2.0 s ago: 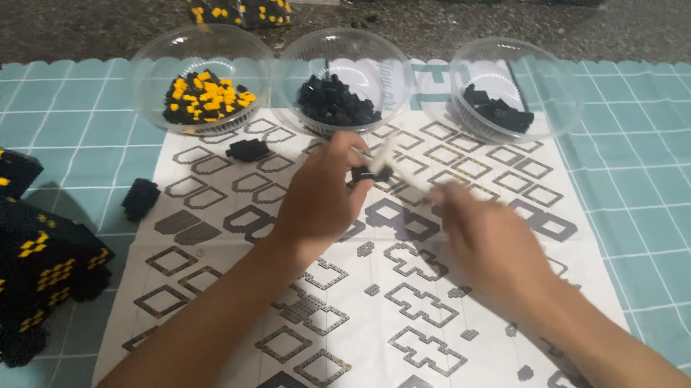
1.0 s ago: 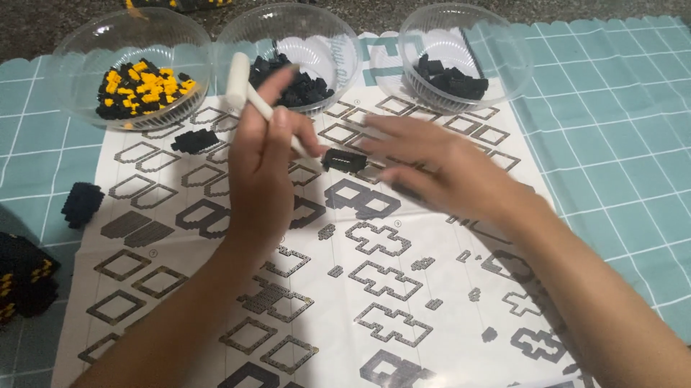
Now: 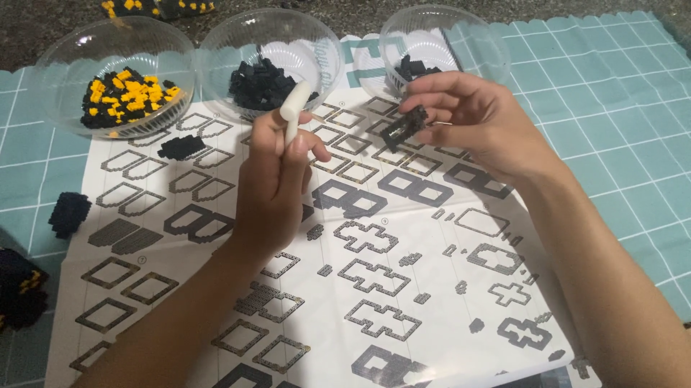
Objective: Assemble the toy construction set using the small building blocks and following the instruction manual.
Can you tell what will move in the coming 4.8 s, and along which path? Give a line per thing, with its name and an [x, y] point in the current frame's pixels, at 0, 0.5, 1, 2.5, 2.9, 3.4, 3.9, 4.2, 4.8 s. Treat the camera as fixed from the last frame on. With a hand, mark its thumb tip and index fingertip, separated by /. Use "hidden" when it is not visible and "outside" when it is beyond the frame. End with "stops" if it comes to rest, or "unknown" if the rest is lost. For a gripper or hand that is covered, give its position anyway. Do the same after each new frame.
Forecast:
small white toy hammer: [293, 121] [295, 122] [297, 123] [314, 124] [317, 124] [324, 125] [345, 161] [348, 164] [344, 154]
rectangular black block assembly: [404, 127] [420, 115] [431, 106] [405, 136] [396, 142] [367, 170] [363, 174] stops
left hand: [297, 140]/[311, 123] [299, 140]/[314, 126] [299, 144]/[314, 127] [308, 144]/[324, 134] [309, 141]/[327, 158] [314, 140]/[317, 134] [318, 159]/[322, 181] [313, 169]/[338, 146] [307, 168]/[331, 141]
right hand: [422, 142]/[410, 92] [439, 122]/[428, 75] [447, 108]/[425, 75] [415, 134]/[391, 101] [407, 139]/[386, 107] [373, 161]/[358, 143] [371, 188]/[356, 131] stops

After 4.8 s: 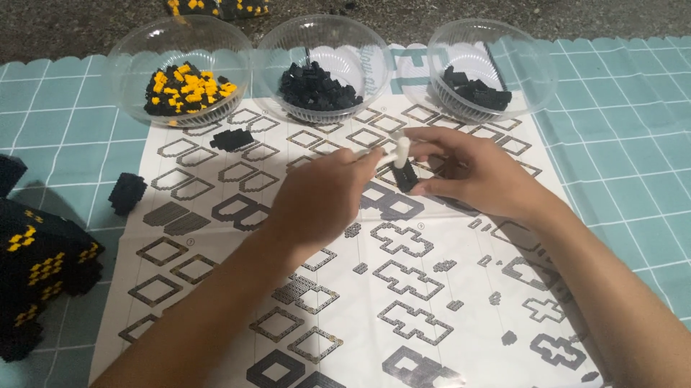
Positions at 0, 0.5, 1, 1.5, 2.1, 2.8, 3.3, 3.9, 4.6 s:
small white toy hammer: [389, 157] [385, 120] [398, 134] [392, 132] [399, 148] [382, 142] [398, 141] [365, 133] [352, 134]
rectangular black block assembly: [404, 176] [420, 152] [425, 163] [398, 160] [404, 163] [401, 158] [400, 158] [396, 157] [398, 171]
left hand: [352, 168]/[376, 144] [363, 141]/[374, 115] [368, 151]/[382, 131] [372, 149]/[381, 130] [364, 162]/[392, 137] [347, 152]/[371, 130] [370, 159]/[387, 133] [346, 147]/[355, 136] [399, 194]/[401, 156]
right hand: [416, 192]/[403, 137] [420, 181]/[419, 98] [441, 165]/[456, 69] [409, 179]/[413, 115] [405, 180]/[413, 112] [404, 183]/[413, 121] [403, 183]/[408, 125] [408, 180]/[394, 139] [412, 183]/[406, 129]

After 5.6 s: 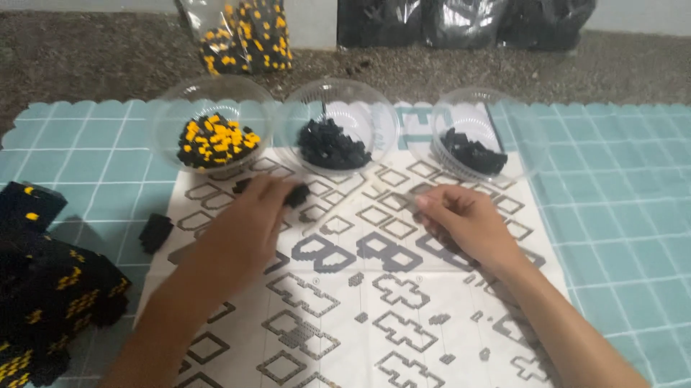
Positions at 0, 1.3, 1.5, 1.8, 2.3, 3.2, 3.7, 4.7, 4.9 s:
rectangular black block assembly: [295, 195] [279, 202] [281, 203] [276, 205] [282, 206] stops
left hand: [287, 211]/[302, 181] [287, 214]/[286, 182] [287, 214]/[286, 185] [283, 218]/[281, 185] [290, 219]/[290, 188] unknown
right hand: [418, 200]/[419, 218] [426, 172]/[438, 222] [429, 180]/[444, 225] [421, 185]/[431, 224] [419, 185]/[434, 226] [423, 189]/[430, 223] [418, 184]/[450, 217] [416, 189]/[452, 218] [417, 189]/[447, 224]

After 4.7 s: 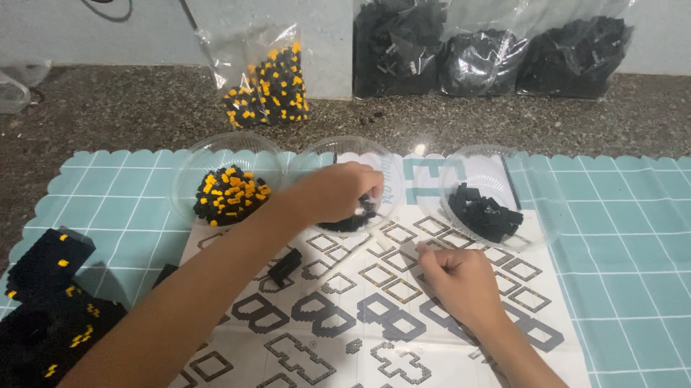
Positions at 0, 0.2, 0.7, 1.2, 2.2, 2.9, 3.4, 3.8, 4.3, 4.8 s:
left hand: [354, 200]/[368, 202] [352, 176]/[362, 184] [337, 188]/[364, 188] [346, 188]/[371, 173] [339, 184]/[375, 182] [394, 183]/[399, 169] [428, 237]/[425, 228] [496, 202]/[502, 202] [489, 196]/[516, 199] [503, 215]/[531, 220]
right hand: [422, 251]/[457, 288] [423, 251]/[452, 293] [422, 251]/[457, 288] [423, 249]/[455, 287] [425, 248]/[451, 292] [422, 244]/[412, 261] [419, 251]/[405, 249] [428, 241]/[411, 242] [426, 254]/[408, 261] [424, 259]/[414, 277]

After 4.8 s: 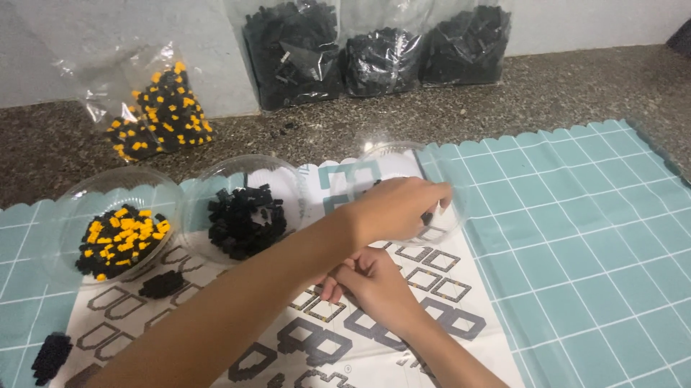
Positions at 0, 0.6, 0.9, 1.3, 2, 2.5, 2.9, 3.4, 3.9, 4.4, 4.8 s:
tiny black brick: hidden hidden [316, 257] [315, 275] [314, 280] [311, 274] [319, 283] [311, 295] [309, 302] [301, 316] [301, 319]
small black brick: hidden hidden [271, 304] [283, 318] [278, 304] [276, 301] [284, 301] [287, 303] [291, 307] [292, 304] [297, 309]
left hand: [408, 211]/[435, 212] [327, 241]/[334, 233] [275, 314]/[282, 290] [285, 333]/[293, 304] [281, 316]/[285, 296] [276, 314]/[285, 288] [282, 310]/[288, 288] [282, 316]/[284, 287] [284, 318]/[285, 290] [291, 319]/[288, 291] [291, 322]/[289, 291]
right hand: [334, 273]/[325, 294] [329, 272]/[316, 257] [321, 266]/[312, 253] [315, 286]/[302, 265] [314, 291]/[303, 273] [320, 286]/[309, 269] [327, 299]/[316, 277] [317, 309]/[310, 285] [313, 314]/[306, 291] [301, 329]/[294, 306] [299, 332]/[295, 309]

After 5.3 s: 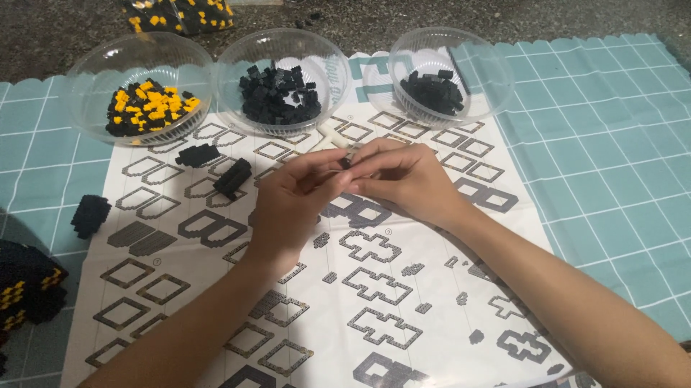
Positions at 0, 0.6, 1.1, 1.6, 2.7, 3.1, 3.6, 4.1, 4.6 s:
tiny black brick: [351, 171] [352, 170] [360, 160] [346, 166] stops
small black brick: [345, 169] [348, 170] [356, 160] [341, 164] stops
left hand: [346, 178]/[342, 156] [343, 179]/[342, 168] [341, 180]/[344, 154] [334, 168]/[331, 148] stops
right hand: [344, 191]/[341, 174] [350, 183]/[352, 157] [358, 175]/[353, 154] [350, 178]/[349, 156] [356, 165]/[343, 160] [358, 167]/[348, 164] [356, 171]/[347, 165] stops

